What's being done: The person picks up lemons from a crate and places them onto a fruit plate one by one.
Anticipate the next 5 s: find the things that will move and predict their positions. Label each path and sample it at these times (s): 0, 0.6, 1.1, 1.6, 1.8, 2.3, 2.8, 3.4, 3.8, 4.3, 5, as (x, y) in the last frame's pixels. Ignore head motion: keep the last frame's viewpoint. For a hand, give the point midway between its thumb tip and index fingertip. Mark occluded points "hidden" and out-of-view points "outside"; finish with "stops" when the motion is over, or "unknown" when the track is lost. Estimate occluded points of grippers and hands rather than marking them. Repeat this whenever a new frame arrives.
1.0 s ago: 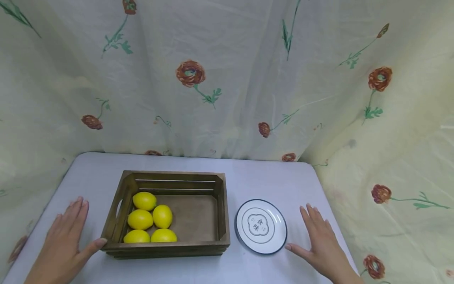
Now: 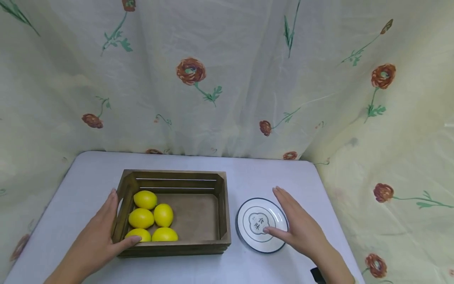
left hand: (141, 208) (141, 200) (133, 200) stops
right hand: (271, 204) (243, 195) (212, 192) (193, 198) (182, 201) (166, 205) (161, 210) (171, 212) (169, 213) (175, 213) (177, 211)

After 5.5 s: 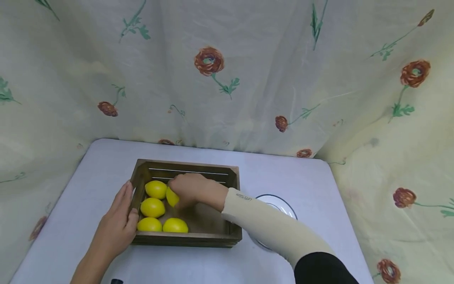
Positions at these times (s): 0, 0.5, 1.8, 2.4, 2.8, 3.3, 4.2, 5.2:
yellow lemon: (175, 196) (176, 196) (194, 208) (208, 217) (221, 221) (233, 219) (256, 215) (269, 217)
right hand: (185, 196) (183, 195) (198, 203) (211, 211) (222, 214) (234, 211) (256, 208) (270, 211)

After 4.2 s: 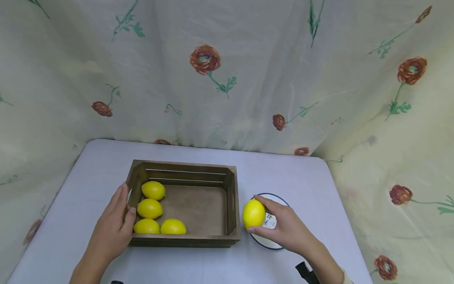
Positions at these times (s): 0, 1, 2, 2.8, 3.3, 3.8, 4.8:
yellow lemon: (254, 215) (268, 216) (269, 218) (268, 217) (262, 214) stops
right hand: (254, 208) (268, 209) (270, 211) (270, 210) (271, 203) (270, 197) (234, 182)

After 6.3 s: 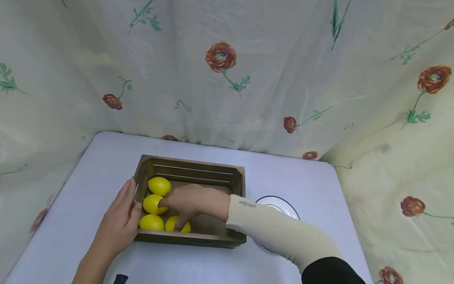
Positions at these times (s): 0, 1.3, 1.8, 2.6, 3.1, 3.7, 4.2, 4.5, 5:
yellow lemon: (177, 226) (177, 225) (176, 225) (173, 208) (172, 200) (175, 191) (188, 194) (202, 202) (233, 207)
right hand: (177, 215) (185, 220) (188, 221) (183, 205) (180, 195) (184, 185) (197, 188) (210, 196) (239, 202)

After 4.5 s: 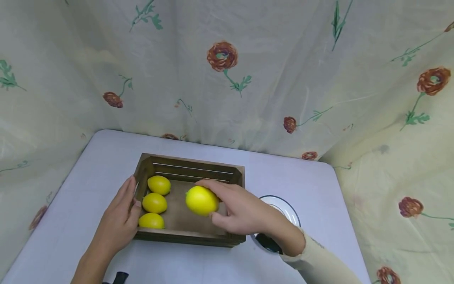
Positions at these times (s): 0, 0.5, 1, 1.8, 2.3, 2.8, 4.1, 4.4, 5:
yellow lemon: (202, 200) (233, 206) (268, 205) (291, 216) (291, 221) (288, 221) (286, 219) stops
right hand: (210, 195) (239, 201) (271, 200) (293, 208) (295, 214) (291, 215) (289, 215) (290, 213) (276, 199)

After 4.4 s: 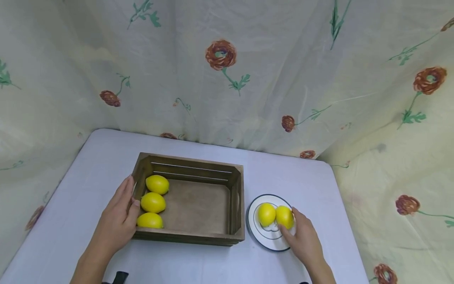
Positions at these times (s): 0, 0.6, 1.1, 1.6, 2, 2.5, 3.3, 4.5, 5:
yellow lemon: (150, 222) (150, 222) (150, 222) (150, 222) (150, 222) (150, 222) (158, 224) (170, 222) (165, 215)
right hand: (288, 212) (275, 198) (245, 180) (201, 180) (179, 199) (166, 208) (173, 218) (184, 218) (176, 210)

